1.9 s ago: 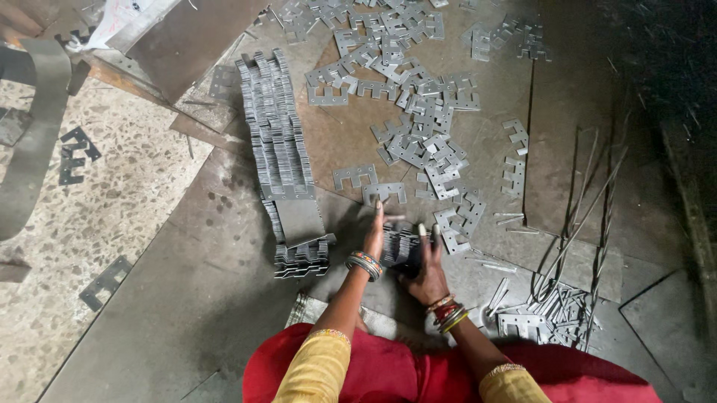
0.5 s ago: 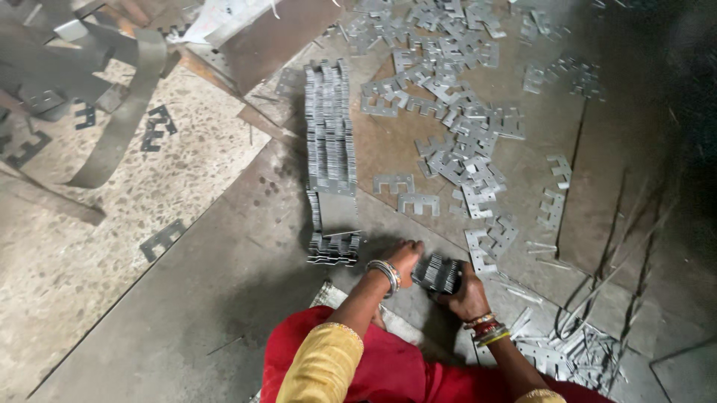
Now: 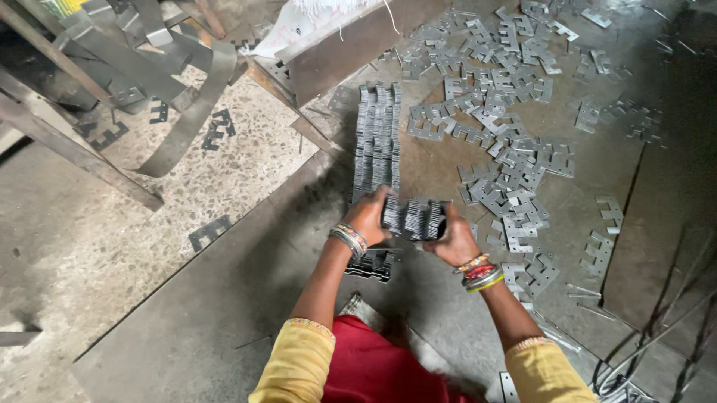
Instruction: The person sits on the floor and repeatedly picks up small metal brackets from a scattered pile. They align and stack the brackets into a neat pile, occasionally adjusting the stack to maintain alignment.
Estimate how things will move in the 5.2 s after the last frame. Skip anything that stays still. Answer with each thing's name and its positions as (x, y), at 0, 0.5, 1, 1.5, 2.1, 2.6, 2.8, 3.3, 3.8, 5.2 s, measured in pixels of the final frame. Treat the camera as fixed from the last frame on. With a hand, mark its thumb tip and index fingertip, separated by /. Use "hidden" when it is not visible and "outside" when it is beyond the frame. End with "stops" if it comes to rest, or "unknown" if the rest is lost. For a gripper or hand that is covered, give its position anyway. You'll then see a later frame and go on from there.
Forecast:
stack of E-shaped metal plates: (414, 218) (381, 213) (375, 212) (375, 212) (375, 209) (385, 207) stops
bundle of E-shaped metal plates: hidden hidden hidden hidden hidden hidden hidden (490, 263) (475, 249) (451, 216)
left hand: (389, 233)/(388, 191) (364, 229)/(337, 175) (377, 233)/(340, 179) (380, 235)/(341, 181) (380, 230)/(346, 182) (397, 217)/(364, 162) (458, 221)/(428, 183) (470, 226)/(487, 249) (476, 227)/(476, 224) (459, 200)/(445, 193)
right hand: (424, 244)/(436, 208) (398, 235)/(410, 201) (390, 238)/(406, 202) (390, 236)/(409, 196) (394, 234)/(403, 206) (542, 273)/(550, 264) (547, 263)/(569, 266) (524, 276)/(532, 252) (540, 266)/(537, 246) (503, 167)/(522, 148)

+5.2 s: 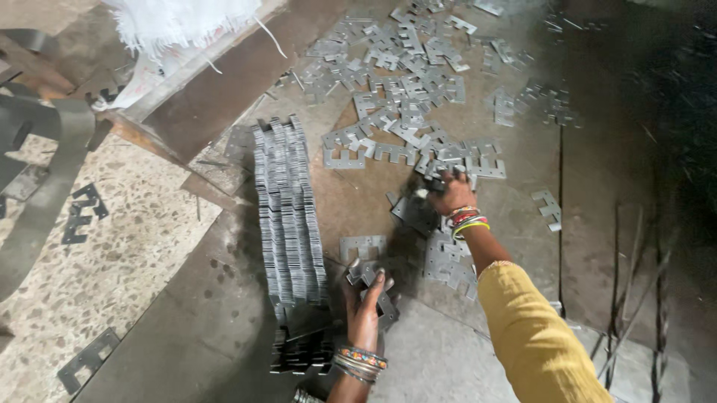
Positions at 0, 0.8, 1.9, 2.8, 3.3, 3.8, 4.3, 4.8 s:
bundle of E-shaped metal plates: (374, 293) (381, 303) (410, 306) (400, 311) (401, 313) (395, 305) (387, 307) (384, 301)
left hand: (378, 275)/(364, 259) (388, 283)/(376, 268) (397, 273)/(415, 281) (398, 282)/(400, 278) (403, 283)/(399, 270) (380, 273)/(397, 276) (375, 268)/(395, 275) (371, 266)/(376, 259)
right hand: (429, 198)/(445, 172) (441, 289)/(449, 253) (457, 314)/(468, 282) (454, 288)/(452, 268) (456, 283)/(452, 254) (441, 294)/(445, 270) (437, 297)/(440, 279) (424, 308)/(429, 286)

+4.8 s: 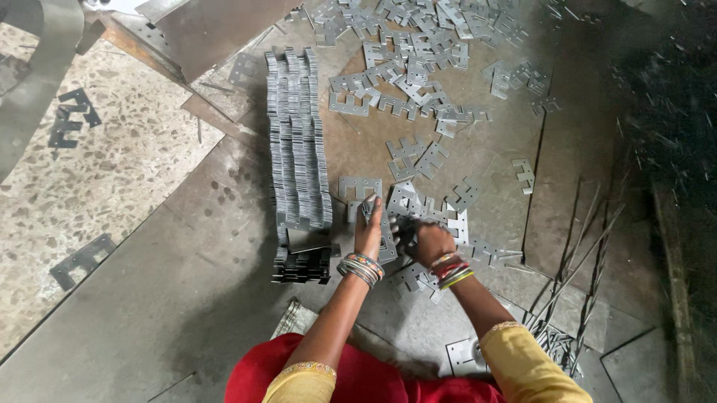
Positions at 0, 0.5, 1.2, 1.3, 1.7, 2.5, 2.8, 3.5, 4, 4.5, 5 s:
bundle of E-shaped metal plates: (382, 232) (394, 245) (397, 247) (397, 247) (407, 241) (409, 252) (401, 241) (389, 239) (389, 239) (392, 236) (396, 239)
left hand: (376, 197)/(375, 196) (375, 201)/(384, 201) (394, 211)/(400, 214) (397, 210)/(400, 218) (402, 208)/(404, 231) (400, 212)/(405, 215) (404, 224)/(401, 218) (391, 220)/(392, 217) (357, 206)/(373, 205) (369, 199)/(402, 215) (398, 212)/(398, 215)
right hand: (412, 245)/(418, 227) (432, 230)/(438, 224) (427, 266)/(420, 246) (420, 278)/(411, 260) (446, 250)/(445, 234) (439, 260)/(463, 241) (450, 266)/(456, 252) (465, 265)/(460, 253) (443, 260)/(442, 246) (467, 195)/(455, 176) (458, 211)/(448, 195)

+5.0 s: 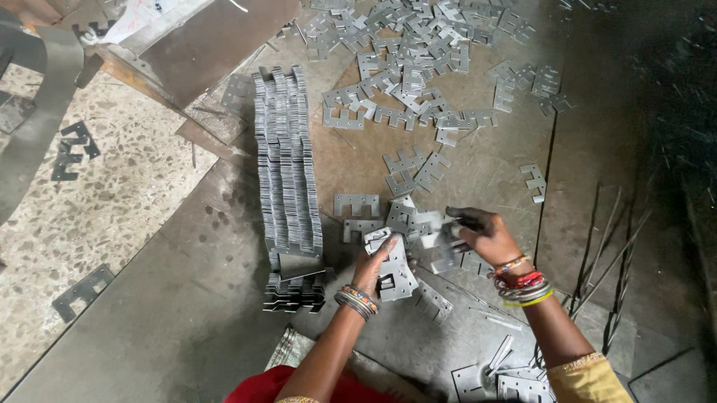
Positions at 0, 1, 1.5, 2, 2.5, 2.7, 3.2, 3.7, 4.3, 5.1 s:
bundle of E-shaped metal plates: (393, 266) (380, 258) (384, 258) (380, 261) (375, 257) (378, 255) (371, 256) (360, 244) (374, 251) (376, 257)
left hand: (394, 238)/(396, 240) (367, 227)/(370, 224) (380, 236)/(371, 226) (371, 230)/(378, 231) (347, 222)/(367, 224) (359, 224)/(369, 223) (367, 230)/(366, 224) (340, 221)/(349, 215) (370, 226)/(371, 222) (368, 228)/(375, 228)
right hand: (463, 233)/(453, 215) (405, 224)/(390, 214) (434, 231)/(430, 207) (414, 222)/(425, 201) (431, 224)/(442, 211) (438, 222)/(437, 210) (412, 230)/(434, 217) (391, 222)/(394, 197) (431, 248)/(433, 240) (437, 249)/(442, 242)

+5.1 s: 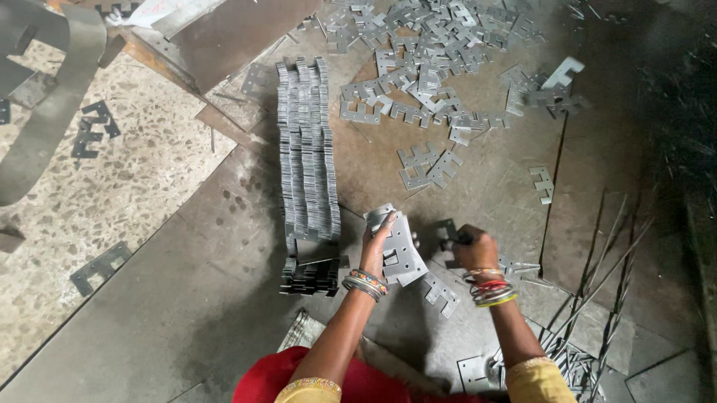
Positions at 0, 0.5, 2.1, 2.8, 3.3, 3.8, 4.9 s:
bundle of E-shaped metal plates: (398, 246) (403, 253) (404, 243) (405, 252) (411, 250) hidden (425, 318)
left hand: (392, 217)/(397, 218) (407, 229)/(412, 227) (409, 225)/(412, 221) (410, 232)/(409, 229) (408, 244)/(405, 232) (430, 333)/(436, 296) (412, 284)/(403, 259)
right hand: (454, 243)/(459, 237) (500, 276)/(502, 249) (443, 190)/(442, 170) (463, 256)/(471, 233) unknown

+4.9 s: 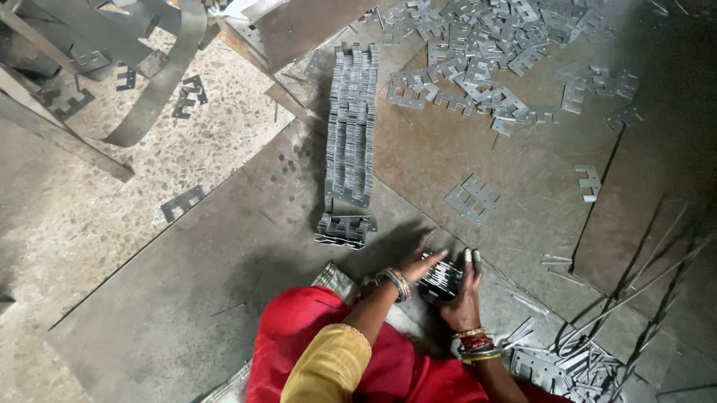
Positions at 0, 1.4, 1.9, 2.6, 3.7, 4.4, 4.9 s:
bundle of E-shaped metal plates: (443, 280) (441, 272) (445, 273) (438, 278) (340, 196) (342, 194) (352, 189)
left hand: (437, 251)/(433, 229) (426, 229)/(443, 236) (430, 235)/(439, 233) (411, 284)/(427, 253) (349, 216)/(310, 169) (354, 222)/(310, 168) (323, 170)/(316, 161)
right hand: (431, 290)/(476, 249) (430, 300)/(469, 259) (439, 294)/(471, 256) (435, 303)/(450, 269) (358, 194)/(353, 174) (356, 184)/(350, 172) (425, 169)/(427, 164)

